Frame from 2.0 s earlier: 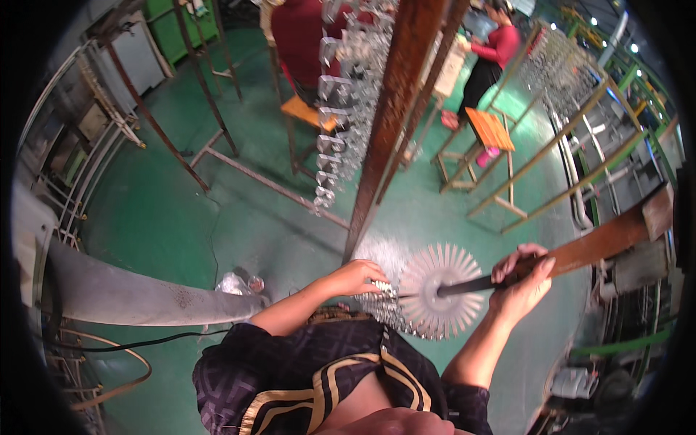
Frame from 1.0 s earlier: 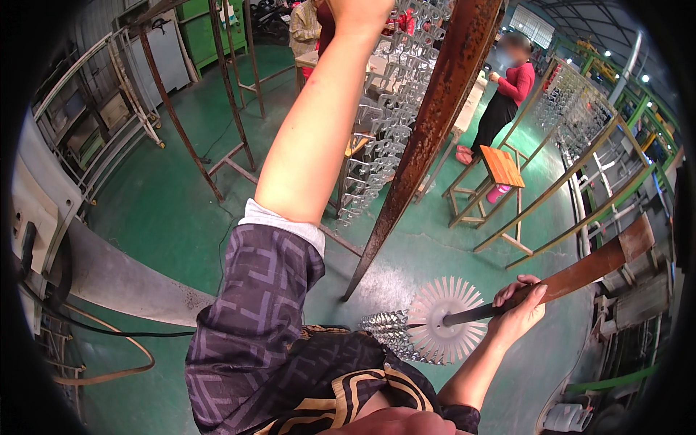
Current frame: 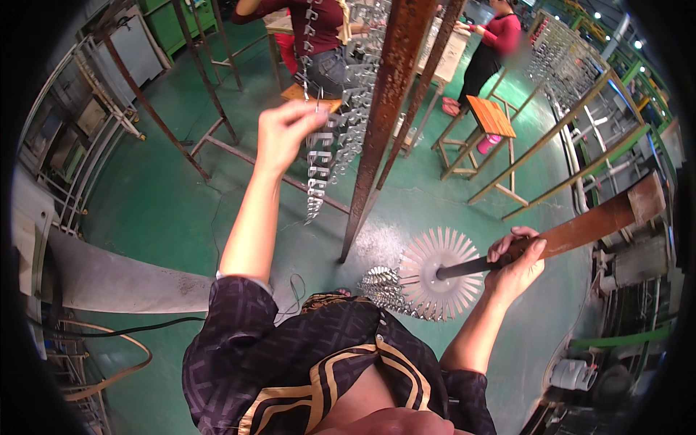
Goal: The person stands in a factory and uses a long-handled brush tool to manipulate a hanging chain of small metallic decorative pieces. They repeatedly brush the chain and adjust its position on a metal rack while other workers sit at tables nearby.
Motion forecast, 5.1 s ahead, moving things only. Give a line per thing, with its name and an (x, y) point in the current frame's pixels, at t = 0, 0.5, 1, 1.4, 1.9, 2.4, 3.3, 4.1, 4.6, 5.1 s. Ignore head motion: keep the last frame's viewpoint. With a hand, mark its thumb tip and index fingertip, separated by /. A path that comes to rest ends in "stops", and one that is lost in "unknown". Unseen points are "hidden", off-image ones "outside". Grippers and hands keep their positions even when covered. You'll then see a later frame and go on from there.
string of metal hooks: (319, 169) (353, 260) (375, 286) (378, 286) hidden hidden hidden hidden hidden hidden
string of metal hooks: hidden hidden hidden hidden hidden hidden (362, 61) (362, 62) (326, 75) (299, 87)
left hand: (322, 118)/(324, 108) (360, 251)/(364, 245) (381, 276)/(385, 269) (383, 278)/(388, 270) (318, 230)/(323, 222) outside outside outside outside outside

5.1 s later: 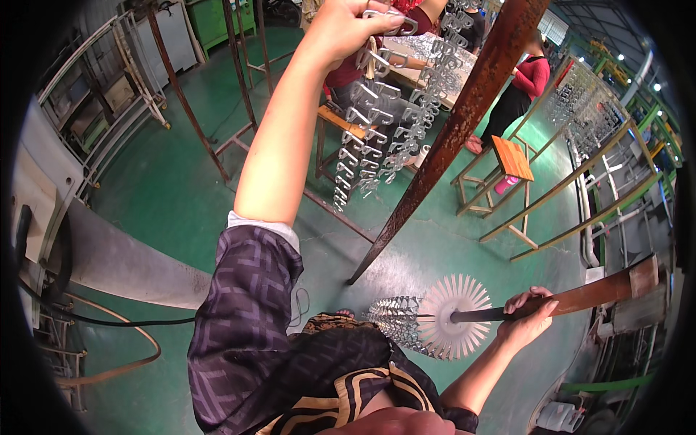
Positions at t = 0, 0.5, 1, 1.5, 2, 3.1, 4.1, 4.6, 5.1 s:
string of metal hooks: (358, 125) (348, 154) (351, 118) (406, 117) (419, 118) (382, 124) (368, 269) (400, 314) (408, 314)
left hand: (395, 20)/(394, 20) outside outside outside outside outside (391, 250)/(394, 240) (411, 302)/(416, 297) (415, 308)/(421, 306)
right hand: (557, 303)/(536, 290) (553, 305)/(532, 294) (548, 303)/(528, 295) (549, 306)/(529, 295) (550, 307)/(531, 292) (546, 302)/(527, 290) (554, 308)/(529, 294) (554, 310)/(528, 293) (548, 314)/(524, 296)

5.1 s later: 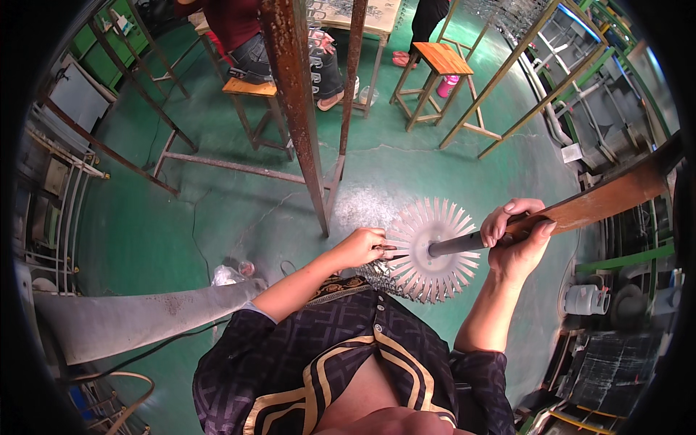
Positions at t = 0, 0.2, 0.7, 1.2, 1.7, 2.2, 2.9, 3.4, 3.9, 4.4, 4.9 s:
long-handled holder with spoked disc: (481, 239) (481, 236) (487, 228) (474, 222) (460, 191) (450, 176) (445, 176) (449, 174) (448, 172) (449, 171) (452, 165)
string of metal hooks: (377, 263) (376, 262) (376, 246) hidden hidden hidden hidden hidden hidden hidden hidden
string of metal hooks: hidden hidden hidden (236, 222) (236, 222) (236, 222) (236, 222) (183, 214) (182, 209) (180, 236) (236, 235)
left hand: (383, 254)/(390, 248) (385, 254)/(393, 246) (379, 247)/(389, 231) (357, 221)/(357, 206) (136, 229)/(99, 249) unknown
right hand: (556, 228)/(511, 207) (552, 228)/(508, 207) (543, 218)/(505, 201) (511, 197)/(482, 187) (481, 173)/(460, 168) (462, 160)/(443, 156) (454, 167)/(433, 163) (461, 164)/(438, 159) (459, 160)/(437, 156) (464, 158)/(441, 154) (465, 152)/(443, 150)

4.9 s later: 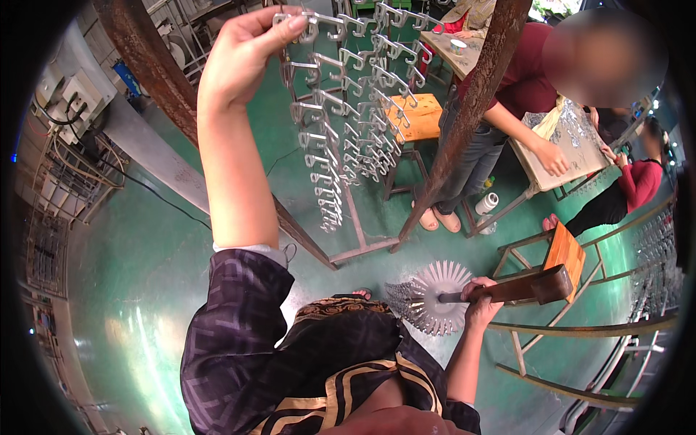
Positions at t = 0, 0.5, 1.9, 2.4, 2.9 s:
long-handled holder with spoked disc: (468, 296) (473, 291) (476, 283) stops
string of metal hooks: (313, 141) (373, 248) (404, 299) stops
left hand: (297, 23)/(305, 16) (381, 224)/(382, 221) (406, 286)/(411, 283) (406, 284)/(415, 281) (412, 282)/(418, 278)
right hand: (486, 296)/(475, 281) (488, 298)/(474, 278) (500, 296)/(482, 283) (505, 300)/(486, 284) (502, 303)/(481, 286)

